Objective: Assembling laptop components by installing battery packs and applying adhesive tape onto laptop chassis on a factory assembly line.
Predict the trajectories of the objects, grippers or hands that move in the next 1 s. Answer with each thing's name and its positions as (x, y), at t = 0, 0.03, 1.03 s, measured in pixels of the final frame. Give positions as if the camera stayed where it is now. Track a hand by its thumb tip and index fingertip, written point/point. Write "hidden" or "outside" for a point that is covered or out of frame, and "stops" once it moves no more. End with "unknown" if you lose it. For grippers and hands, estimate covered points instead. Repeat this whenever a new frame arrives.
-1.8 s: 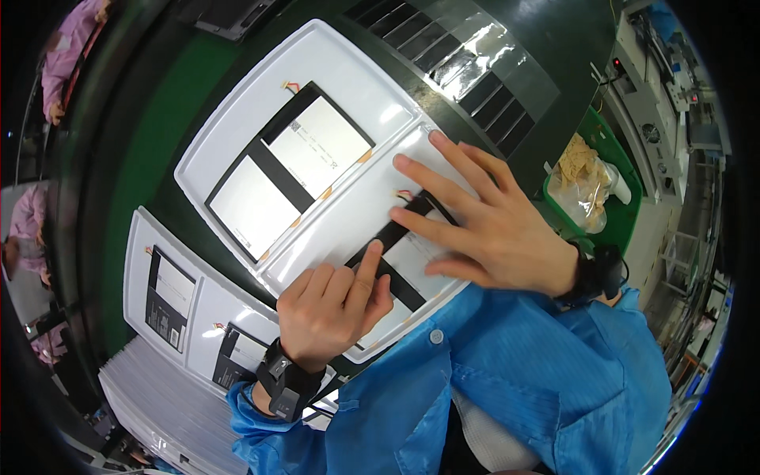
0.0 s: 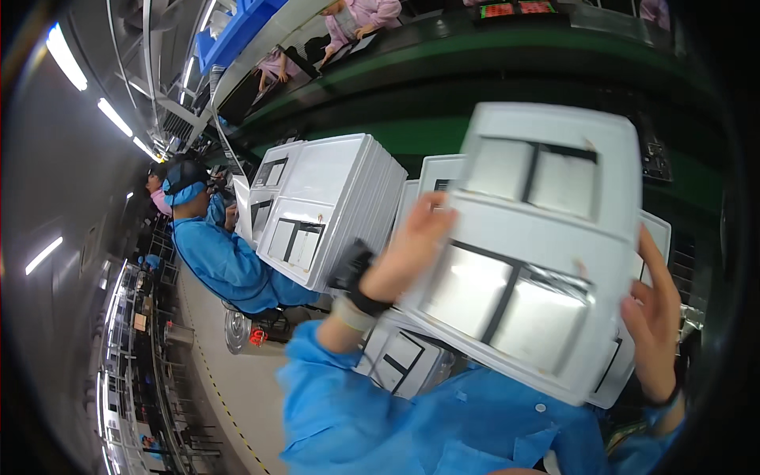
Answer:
white plastic tray with taped battery packs: (534, 237) (507, 227) (284, 203)
left hand: (456, 217)/(455, 201) (424, 210)/(424, 196) (264, 206)/(261, 207)
right hand: (627, 299)/(639, 229) (605, 291)/(616, 215) (634, 264)/(622, 233)

